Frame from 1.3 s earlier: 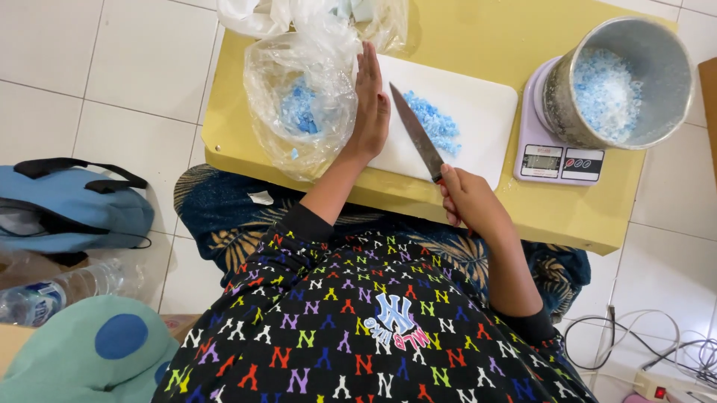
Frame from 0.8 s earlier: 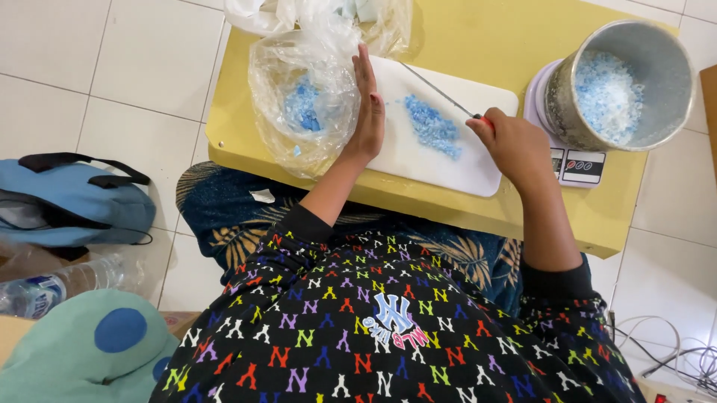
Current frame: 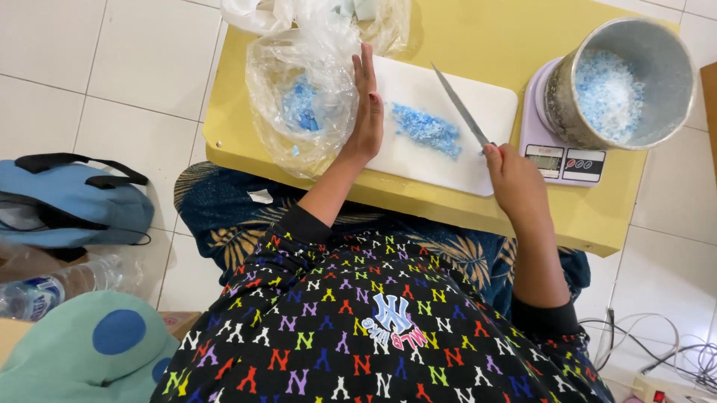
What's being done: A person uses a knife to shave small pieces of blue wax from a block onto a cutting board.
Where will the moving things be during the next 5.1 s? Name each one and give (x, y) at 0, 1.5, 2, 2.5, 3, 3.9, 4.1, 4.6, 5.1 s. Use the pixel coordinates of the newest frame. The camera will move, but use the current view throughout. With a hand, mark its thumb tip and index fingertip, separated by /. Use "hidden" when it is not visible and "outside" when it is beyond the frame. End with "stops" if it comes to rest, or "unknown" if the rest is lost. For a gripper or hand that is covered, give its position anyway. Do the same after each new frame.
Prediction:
kitchen knife with red and black handle: (477, 132) (433, 155) (447, 140) (451, 135) (452, 125) (456, 131) (454, 133) (451, 99) (456, 118)
left hand: (373, 94)/(365, 47) (355, 94)/(343, 49) (388, 102)/(375, 49) (418, 106)/(423, 69) (422, 82)/(412, 41) (422, 93)/(407, 56) (423, 93)/(410, 56) (421, 52)/(411, 12) (427, 76)/(416, 38)
right hand: (488, 146)/(494, 171) (445, 179)/(441, 198) (461, 155)/(475, 166) (476, 120)/(493, 155) (480, 110)/(498, 144) (482, 115)/(499, 150) (481, 118)/(493, 154) (479, 83)/(491, 119) (486, 103)/(499, 137)

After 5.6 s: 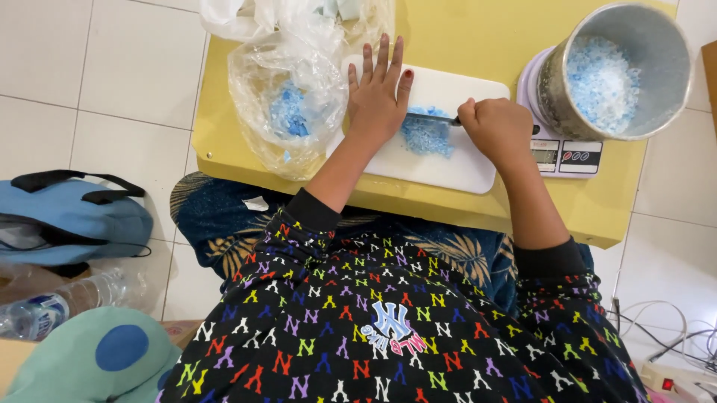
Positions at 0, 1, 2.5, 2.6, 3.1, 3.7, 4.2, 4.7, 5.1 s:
left hand: (410, 74)/(400, 39) (412, 74)/(399, 39) (404, 78)/(394, 44) (405, 76)/(393, 44) (405, 75)/(394, 43) (410, 75)/(395, 42) (426, 70)/(404, 38) (421, 72)/(404, 46) (416, 76)/(405, 45)
right hand: (472, 102)/(488, 135) (470, 91)/(487, 123) (466, 103)/(478, 139) (467, 97)/(483, 132) (466, 101)/(480, 137) (459, 105)/(473, 142) (472, 96)/(488, 130) (467, 101)/(485, 133) (466, 102)/(483, 135)

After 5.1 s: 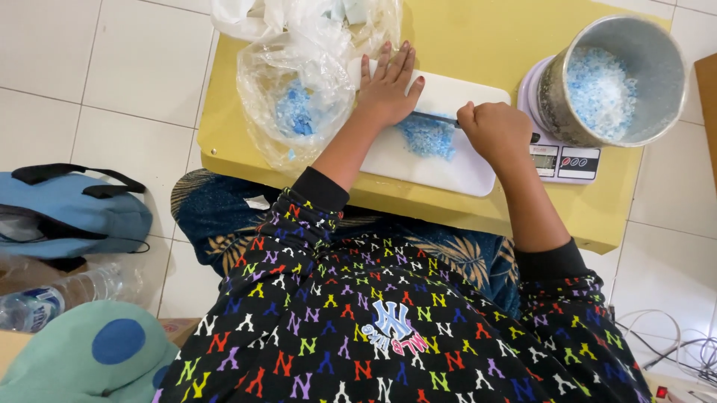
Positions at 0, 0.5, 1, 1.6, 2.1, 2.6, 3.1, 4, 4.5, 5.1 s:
left hand: (422, 79)/(411, 48) (420, 77)/(413, 47) (421, 75)/(411, 47) (413, 82)/(402, 52) (410, 79)/(398, 50) (403, 79)/(399, 49) (409, 83)/(403, 48) (409, 82)/(407, 58) (408, 86)/(403, 61) (413, 92)/(402, 63)
right hand: (470, 105)/(486, 138) (471, 100)/(487, 135) (469, 102)/(488, 131) (474, 116)/(491, 146) (472, 112)/(488, 143) (450, 122)/(482, 145) (456, 111)/(478, 135) (459, 109)/(476, 141) (461, 109)/(476, 143) (460, 114)/(472, 146)

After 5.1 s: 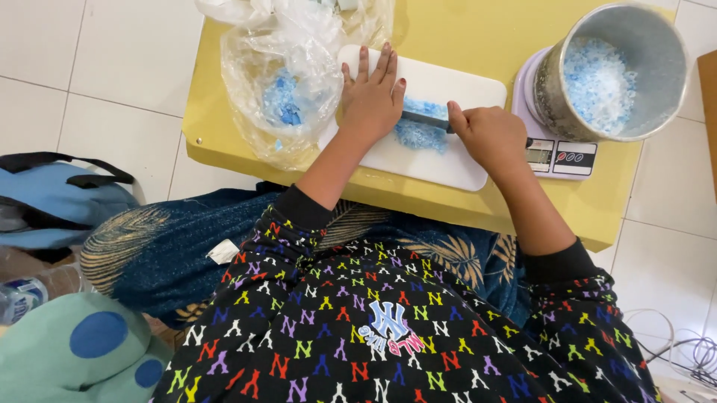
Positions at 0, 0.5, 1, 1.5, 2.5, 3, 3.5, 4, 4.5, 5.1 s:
kitchen knife with red and black handle: (438, 123) (439, 123) (436, 124) (438, 115) (435, 112) (441, 109) (441, 110) (439, 107) (441, 112) (439, 116)
left hand: (403, 82)/(393, 52) (401, 76)/(392, 49) (400, 79)/(394, 48) (399, 73)/(394, 46) (398, 74)/(396, 46) (413, 60)/(404, 24) (409, 64)/(402, 34) (400, 67)/(401, 36) (406, 66)/(400, 35) (434, 78)/(427, 39)
right hand: (451, 106)/(464, 139) (454, 106)/(465, 142) (457, 110)/(469, 141) (452, 98)/(467, 135) (452, 94)/(467, 134) (462, 91)/(471, 131) (462, 94)/(472, 132) (460, 87)/(475, 128) (463, 97)/(474, 135) (460, 102)/(471, 140)

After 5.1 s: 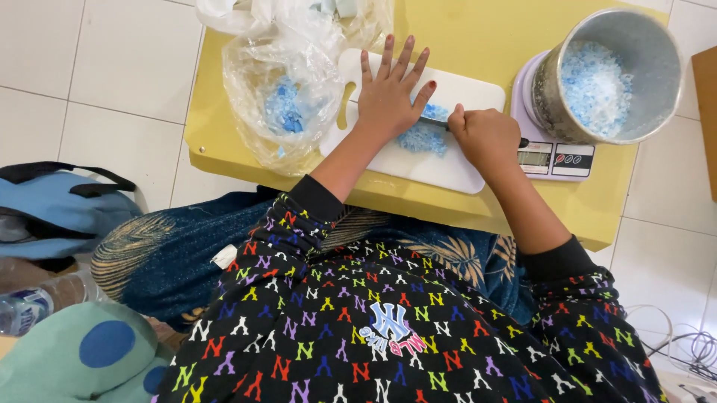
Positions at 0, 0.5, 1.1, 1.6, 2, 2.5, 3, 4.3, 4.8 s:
kitchen knife with red and black handle: (439, 122) (440, 116) (437, 120) (440, 116) (439, 121) (433, 147) (434, 129) (438, 128) (445, 125)
left hand: (434, 85)/(427, 47) (433, 74)/(425, 32) (431, 80)/(424, 40) (435, 69)/(426, 29) (430, 79)/(423, 40) (424, 113)/(423, 69) (424, 92)/(419, 50) (428, 91)/(420, 48) (440, 84)/(431, 42)
right hand: (460, 107)/(471, 144) (460, 99)/(471, 138) (458, 104)/(470, 137) (462, 98)/(468, 136) (459, 105)/(473, 140) (453, 131)/(458, 157) (456, 112)/(468, 144) (462, 112)/(473, 144) (470, 110)/(470, 146)

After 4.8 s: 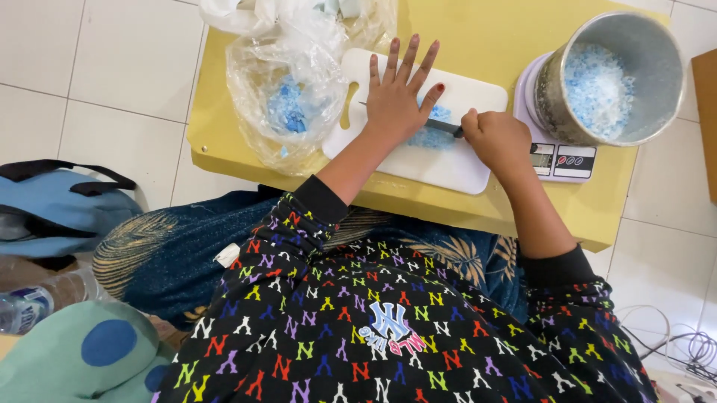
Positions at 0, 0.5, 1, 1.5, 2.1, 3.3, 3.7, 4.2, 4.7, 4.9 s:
kitchen knife with red and black handle: (447, 128) (447, 126) (443, 126) (445, 117) (446, 101) (442, 117) (439, 122) (436, 124) (442, 124) (441, 133)
left hand: (443, 86)/(434, 45) (440, 83)/(434, 41) (437, 86)/(426, 44) (440, 73)/(429, 31) (441, 51)/(428, 8) (427, 66)/(414, 27) (426, 72)/(415, 33) (422, 69)/(410, 31) (416, 73)/(410, 32) (415, 85)/(406, 48)
right hand: (473, 112)/(472, 148) (473, 111)/(478, 146) (470, 112)/(476, 143) (473, 101)/(483, 135) (473, 86)/(482, 121) (466, 98)/(473, 134) (464, 108)/(474, 140) (462, 109)/(473, 146) (469, 108)/(470, 147) (467, 115)/(476, 150)

